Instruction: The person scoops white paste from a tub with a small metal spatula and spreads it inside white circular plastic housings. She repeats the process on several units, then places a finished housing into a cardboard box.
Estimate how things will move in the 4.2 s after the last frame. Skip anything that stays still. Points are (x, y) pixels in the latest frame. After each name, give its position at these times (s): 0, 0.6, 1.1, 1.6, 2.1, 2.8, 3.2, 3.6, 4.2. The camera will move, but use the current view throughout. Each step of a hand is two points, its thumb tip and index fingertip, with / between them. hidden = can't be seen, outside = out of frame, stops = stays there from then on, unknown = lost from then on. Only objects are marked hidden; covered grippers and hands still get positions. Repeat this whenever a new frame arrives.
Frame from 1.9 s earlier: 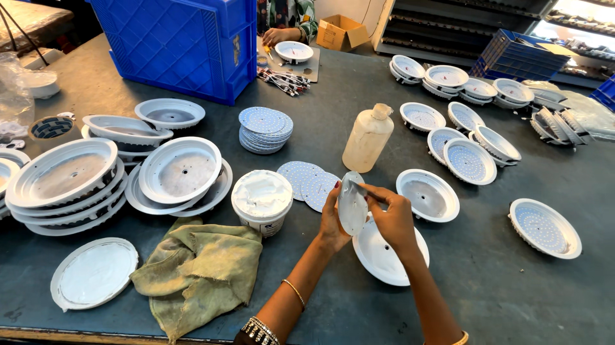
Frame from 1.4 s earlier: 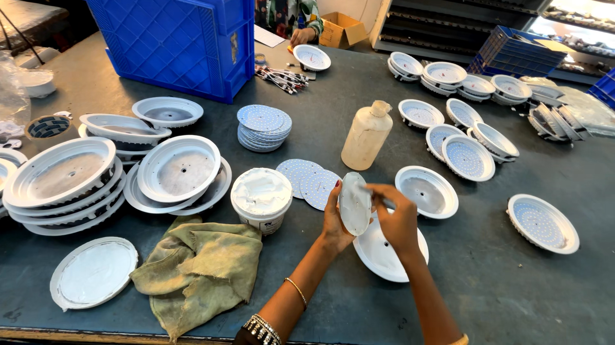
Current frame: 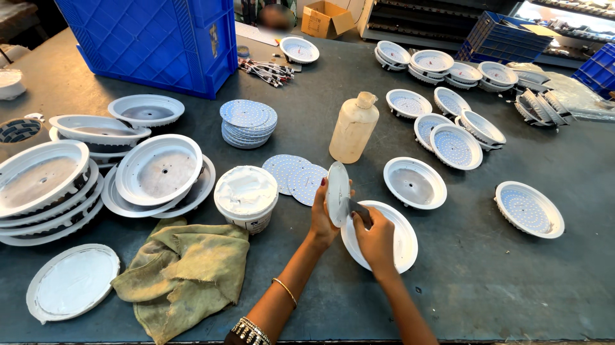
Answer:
small flat metal spatula: (359, 211) (446, 231) (486, 272) (476, 270) (495, 281) (492, 273) (483, 262) (421, 239) (252, 183)
round LED board: (337, 195) (366, 198) (394, 242) (371, 243) (504, 262) (570, 255) stops
white circular housing: (380, 237) (380, 237) (380, 237) (357, 238) (494, 257) (573, 254) stops
white circular housing: (415, 183) (415, 183) (415, 183) (415, 183) (415, 183) (411, 184) (380, 217) (348, 239) (365, 246)
left hand: (319, 182)/(341, 174) (365, 214)/(357, 180) (390, 271)/(397, 222) (323, 222)/(319, 218) (405, 229)/(396, 226) (418, 203)/(418, 179) (355, 242)/(358, 232) (324, 208)/(314, 209) (352, 204)/(359, 208)
right hand: (356, 213)/(358, 208) (443, 234)/(441, 235) (484, 270)/(481, 267) (475, 269)/(462, 270) (496, 288)/(497, 271) (493, 280)/(492, 264) (483, 267)/(471, 256) (429, 245)/(418, 236) (263, 182)/(251, 180)

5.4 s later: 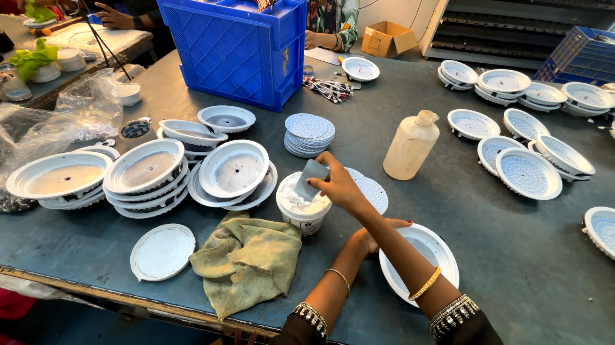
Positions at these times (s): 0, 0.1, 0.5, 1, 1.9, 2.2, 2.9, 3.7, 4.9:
small flat metal spatula: (311, 179) (315, 178) (381, 192) (415, 250) (449, 253) (443, 237) (404, 265) (417, 286) (451, 260)
white circular housing: (419, 265) (418, 265) (413, 266) (414, 267) (421, 253) (427, 252) (428, 252) (432, 256) (444, 269)
left hand: (410, 221)/(413, 233) (409, 221)/(412, 233) (407, 222)/(415, 228) (402, 227)/(408, 237) (409, 222)/(421, 216) (417, 222)/(430, 217) (418, 226)/(430, 217) (416, 237)/(431, 220) (425, 251)/(442, 234)
right hand: (307, 182)/(314, 168) (313, 181)/(320, 169) (383, 196)/(387, 186) (422, 273)/(418, 249) (450, 259)/(450, 249) (439, 235)/(439, 237) (415, 285)/(401, 263) (418, 292)/(419, 272) (456, 270)/(457, 259)

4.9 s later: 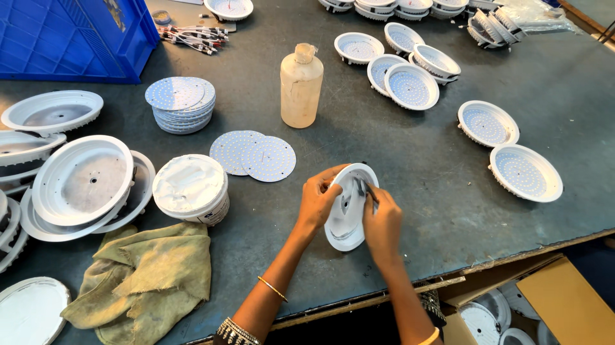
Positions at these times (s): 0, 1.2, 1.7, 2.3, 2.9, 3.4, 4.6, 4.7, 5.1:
small flat metal spatula: (363, 189) (354, 190) (354, 251) (341, 233) (337, 231) (348, 239) (370, 217) (374, 217) (378, 216)
left hand: (338, 189)/(350, 168) (342, 175)/(348, 166) (337, 173)/(342, 165) (339, 175)/(343, 166) (337, 171)/(341, 164) (336, 170)/(339, 163) (319, 170)/(312, 159) (310, 170)/(287, 149) (296, 169)/(256, 153)
right hand: (369, 196)/(368, 185) (355, 200)/(351, 185) (348, 247)/(338, 231) (343, 242)/(343, 224) (349, 239)/(339, 221) (350, 241)/(344, 224) (368, 219)/(366, 209) (370, 218)/(370, 208) (376, 217)/(373, 208)

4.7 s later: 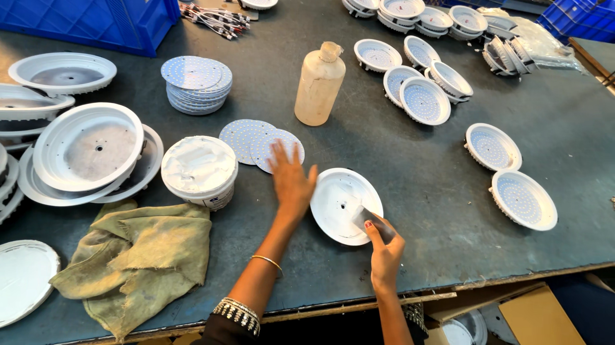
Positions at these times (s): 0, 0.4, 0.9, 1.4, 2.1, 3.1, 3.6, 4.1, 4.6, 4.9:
small flat metal spatula: (373, 224) (376, 224) (379, 221) (419, 175) (355, 173) (275, 154) (203, 168) (222, 145) (226, 164) (227, 155)
round LED board: (278, 151) (278, 151) (289, 135) (361, 194) (348, 182) (332, 167) stops
left hand: (315, 169)/(294, 145) (300, 166)/(262, 145) (273, 142)/(278, 144) (332, 166)/(347, 175) (317, 163)/(351, 150) (308, 165)/(337, 145) (306, 151)/(345, 144) stops
right hand: (369, 225)/(369, 215) (374, 224)/(372, 215) (378, 222)/(376, 213) (428, 177)/(419, 167) (359, 182)/(365, 164) (282, 162)/(272, 148) (207, 168)/(199, 163) (225, 140)/(219, 136) (228, 163)/(220, 157) (228, 149)/(222, 146)

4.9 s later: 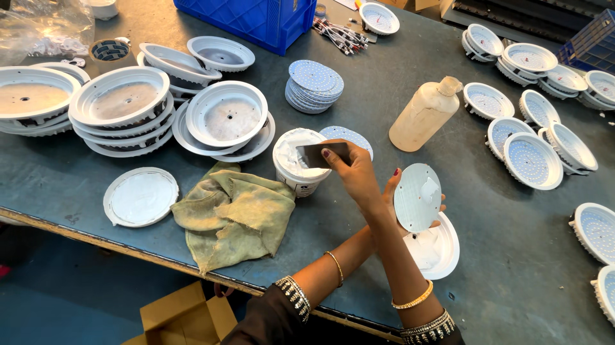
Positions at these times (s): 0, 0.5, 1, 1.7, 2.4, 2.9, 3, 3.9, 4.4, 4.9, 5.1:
small flat metal spatula: (322, 155) (401, 156) (429, 192) (468, 210) (446, 214) (429, 240) (444, 231) (458, 206) (443, 218) (449, 217) (436, 198)
round LED board: (417, 197) (397, 199) (407, 194) (428, 203) (428, 204) (419, 203) (419, 202) (422, 198) (419, 198) stops
left hand: (392, 173)/(428, 180) (379, 172)/(416, 179) (383, 171)/(419, 165) (419, 202)/(443, 176) (427, 198)/(440, 178) (403, 175)/(435, 190) (405, 176)/(435, 187) (422, 197)/(429, 167) (413, 185)/(426, 168) (403, 176)/(430, 177) (401, 174)/(432, 179)
right hand: (326, 151)/(320, 147) (409, 157)/(401, 147) (425, 204)/(436, 187) (466, 205)/(455, 209) (439, 216)/(443, 199) (433, 242)/(427, 227) (443, 234)/(440, 218) (449, 209)/(449, 200) (437, 214)/(436, 201) (443, 212)/(443, 199) (442, 201)/(439, 187)

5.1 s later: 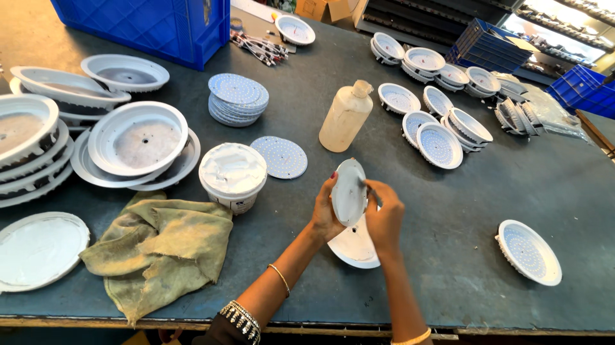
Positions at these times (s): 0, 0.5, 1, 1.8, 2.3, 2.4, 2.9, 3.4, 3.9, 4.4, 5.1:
small flat metal spatula: (367, 191) (384, 195) (363, 205) (379, 205) (371, 228) (379, 215) (359, 225) (341, 233) (436, 277) (422, 272) (421, 275)
white circular housing: (359, 233) (359, 233) (359, 233) (359, 233) (359, 233) (359, 233) (359, 233) (359, 233) (359, 233) (330, 232) (415, 216)
round LED board: (349, 193) (355, 197) (353, 197) (353, 205) (349, 201) (347, 199) (343, 196) (330, 195) (362, 226) (325, 232) (406, 214)
left hand: (332, 173)/(361, 174) (342, 183)/(360, 168) (345, 181)/(364, 180) (335, 177)/(367, 187) (329, 172)/(365, 183) (326, 172)/(362, 181) (342, 192)/(344, 167) (303, 176)/(339, 176) (366, 255)/(377, 210) (307, 208)/(297, 199) (386, 202)/(380, 206)
right hand: (372, 192)/(368, 180) (379, 193)/(383, 193) (360, 203)/(362, 189) (375, 206)/(370, 191) (368, 225)/(363, 210) (375, 219)/(373, 206) (354, 223)/(353, 218) (344, 249)/(344, 230) (440, 279)/(433, 272) (425, 273)/(416, 265) (423, 287)/(415, 267)

